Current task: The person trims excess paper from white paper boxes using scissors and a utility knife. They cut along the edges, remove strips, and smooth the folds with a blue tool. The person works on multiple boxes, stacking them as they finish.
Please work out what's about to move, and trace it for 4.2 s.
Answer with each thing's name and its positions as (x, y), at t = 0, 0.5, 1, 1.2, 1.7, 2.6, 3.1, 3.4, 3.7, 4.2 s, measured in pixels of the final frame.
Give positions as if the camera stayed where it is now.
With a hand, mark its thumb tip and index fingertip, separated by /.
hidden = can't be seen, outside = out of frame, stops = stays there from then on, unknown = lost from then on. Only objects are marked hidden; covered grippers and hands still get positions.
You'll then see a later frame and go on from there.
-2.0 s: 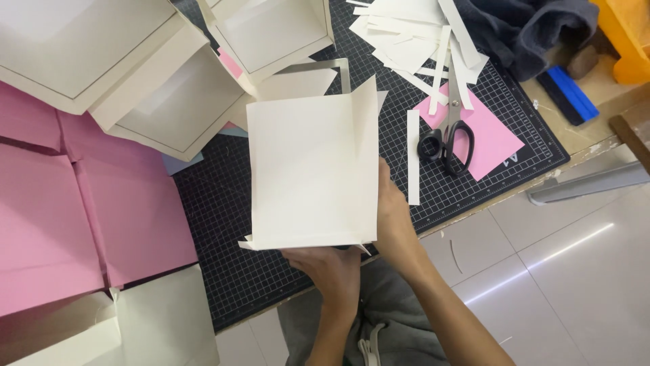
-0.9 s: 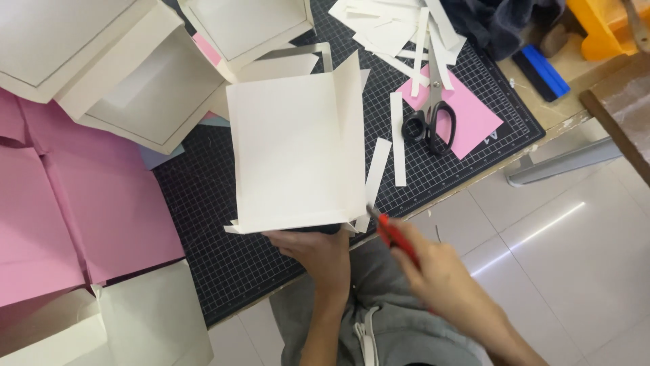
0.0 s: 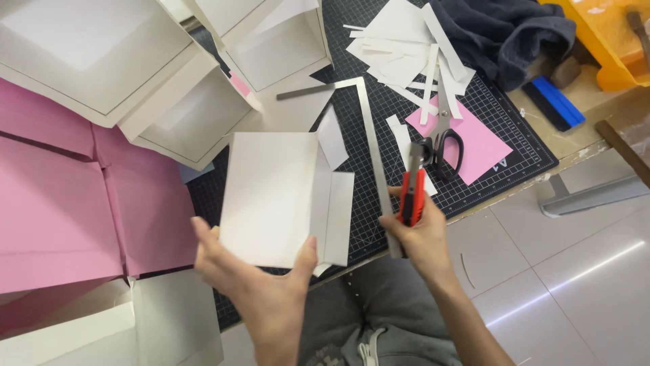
white paper-covered box: (282, 200) (276, 195) (294, 183) (296, 178) (297, 178) (295, 172) (281, 197) (296, 183) (296, 183) (290, 175)
red utility knife: (412, 193) (354, 199) (357, 189) (359, 182) (385, 193) (433, 214) (432, 209) (389, 225) (387, 204) (359, 168)
metal L-shaped ruler: (374, 153) (338, 155) (335, 98) (336, 91) (336, 91) (341, 114) (381, 137) (353, 144) (351, 156) (339, 128)
left hand: (310, 243)/(191, 227) (330, 237)/(243, 259) (346, 238)/(260, 238) (349, 232)/(269, 241) (353, 235)/(270, 242) (350, 238)/(267, 247) (306, 260)/(208, 238) (338, 236)/(254, 203) (364, 229)/(263, 261) (341, 230)/(266, 240)
right hand: (380, 217)/(391, 193) (336, 223)/(345, 206) (348, 200)/(355, 198) (350, 196)/(359, 190) (338, 194)/(351, 142) (416, 215)/(417, 191) (399, 215)/(411, 199) (369, 237)/(374, 229) (369, 215)/(376, 210) (350, 180)/(351, 174)

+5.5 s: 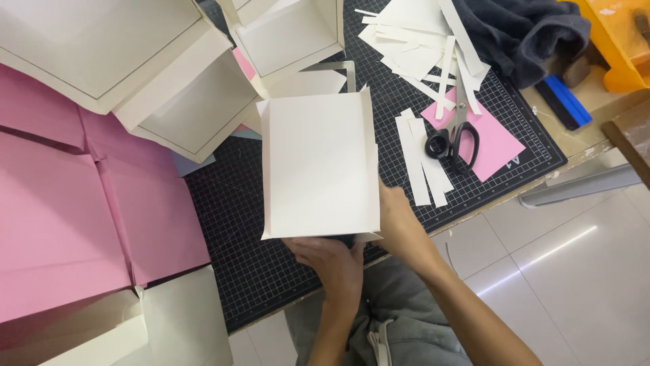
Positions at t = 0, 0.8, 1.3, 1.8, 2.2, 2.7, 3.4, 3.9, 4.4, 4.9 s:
white paper-covered box: (320, 166) (310, 166) (297, 185) (348, 229) (371, 226) (370, 222) (291, 248) (293, 260) (302, 226) (314, 184)
red utility knife: hidden (434, 195) (472, 179) stops
metal L-shaped ruler: (350, 75) (366, 152) (362, 153) (357, 90) (357, 90) (357, 90) (357, 90) (357, 90) (357, 90) (384, 111)
left hand: (365, 231)/(295, 241) (373, 230)/(280, 243) (353, 256)/(275, 248) (348, 288)/(304, 301) (369, 335)/(281, 338) (342, 303)/(324, 262) (317, 308)/(281, 285) (340, 332)/(341, 306) unknown
right hand: (374, 220)/(368, 207) (431, 213)/(429, 183) (368, 221)/(362, 198) (427, 214)/(404, 202) (421, 222)/(412, 209) (414, 232)/(390, 223) (379, 244)/(386, 249) (389, 237)/(383, 229) (393, 193)/(388, 185) (430, 192)/(423, 174)

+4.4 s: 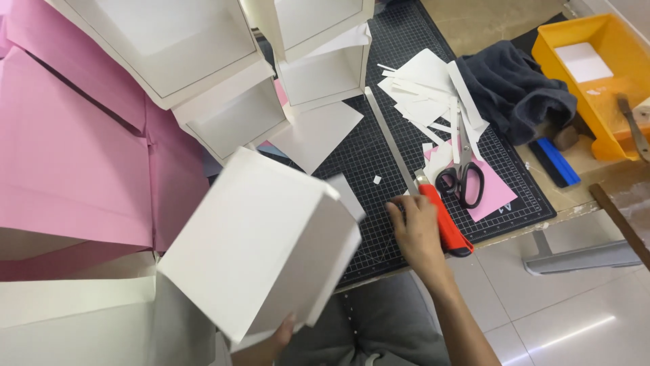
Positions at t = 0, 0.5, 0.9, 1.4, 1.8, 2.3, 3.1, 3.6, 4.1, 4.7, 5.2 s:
white paper-covered box: (309, 223) (325, 184) (328, 183) (333, 182) (328, 184) (314, 186) (315, 188) (316, 189) (319, 183) (308, 184) (315, 212)
red utility knife: (444, 217) (444, 217) (444, 217) (444, 217) (444, 217) (444, 217) (435, 163) (378, 159) (393, 258) (464, 202) (443, 217)
metal L-shaped ruler: (391, 144) (399, 140) (404, 156) (421, 162) (402, 163) (385, 166) (370, 176) (361, 114) (361, 111) (369, 177) (372, 162)
right hand: (393, 210)/(390, 204) (427, 218)/(423, 201) (392, 237)/(399, 205) (386, 237)/(390, 202) (376, 239)/(376, 209) (387, 231)/(373, 214) (421, 214)/(427, 197) (368, 205)/(370, 179) (399, 284)/(390, 252) (432, 222)/(448, 193) (381, 237)/(380, 211)

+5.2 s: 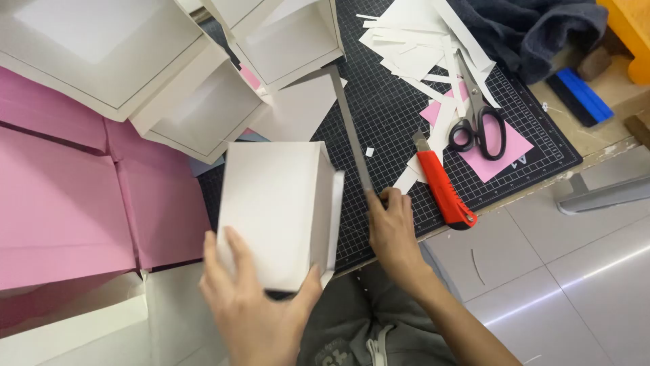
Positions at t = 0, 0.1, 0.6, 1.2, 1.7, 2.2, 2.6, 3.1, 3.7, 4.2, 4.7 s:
white paper-covered box: (278, 213) (280, 207) (279, 211) (266, 203) (291, 182) (308, 175) (305, 173) (309, 177) (310, 175) (305, 172) (273, 171)
red utility knife: (442, 185) (442, 185) (442, 185) (442, 185) (442, 185) (442, 185) (442, 185) (389, 166) (367, 164) (406, 285) (454, 166)
metal L-shaped ruler: (352, 137) (355, 134) (361, 144) (354, 138) (347, 155) (354, 152) (355, 149) (339, 86) (341, 83) (334, 87) (343, 150)
thin white paper sliver: hidden hidden hidden hidden hidden hidden hidden hidden hidden (383, 207) (426, 186)
left hand: (312, 266)/(224, 229) (312, 256)/(233, 226) (328, 253)/(247, 279) (322, 249)/(225, 258) (353, 230)/(260, 249) (362, 224)/(274, 238) (365, 221)/(285, 233) (367, 224)/(281, 240) (371, 221)/(292, 224) (360, 222)/(277, 228) (343, 239)/(244, 254)
right hand: (373, 216)/(368, 190) (380, 220)/(365, 190) (335, 235)/(342, 229) (379, 217)/(379, 190) (368, 237)/(372, 194) (373, 210)/(366, 181) (389, 207)/(367, 181) (387, 187)/(391, 158) (367, 185)/(363, 165) (418, 288)/(399, 260) (453, 192)/(451, 169)

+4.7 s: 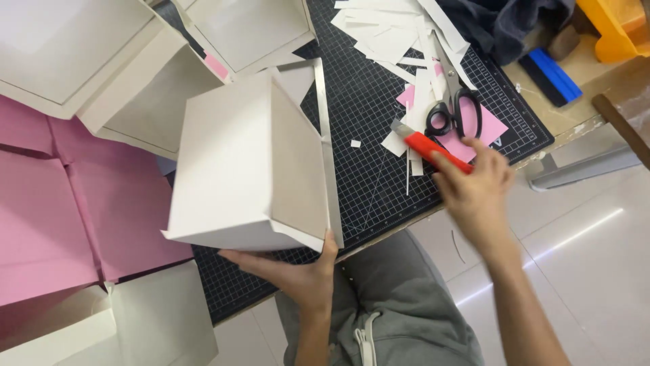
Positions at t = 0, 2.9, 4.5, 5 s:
red utility knife: (435, 151) (388, 207) stops
black-handled scissors: (453, 94) (432, 195) (445, 199) (438, 196)
right hand: (435, 178)/(432, 155) (440, 231)/(442, 210) (445, 244)/(451, 208) (447, 231)/(445, 210)

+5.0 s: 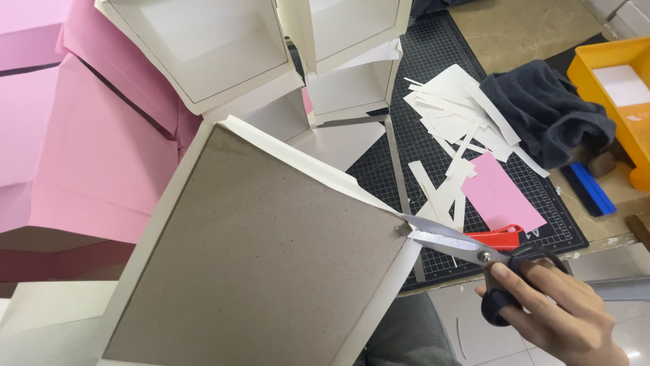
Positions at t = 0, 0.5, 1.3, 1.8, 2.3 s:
white paper-covered box: hidden (302, 228) (389, 182) (395, 189) (478, 150)
black-handled scissors: (486, 257) (470, 237) (505, 217) (497, 211) hidden
right hand: (496, 289)/(501, 268) (487, 277)/(483, 256) (451, 236)/(460, 229) (493, 225)/(506, 212) (527, 217)/(509, 217)

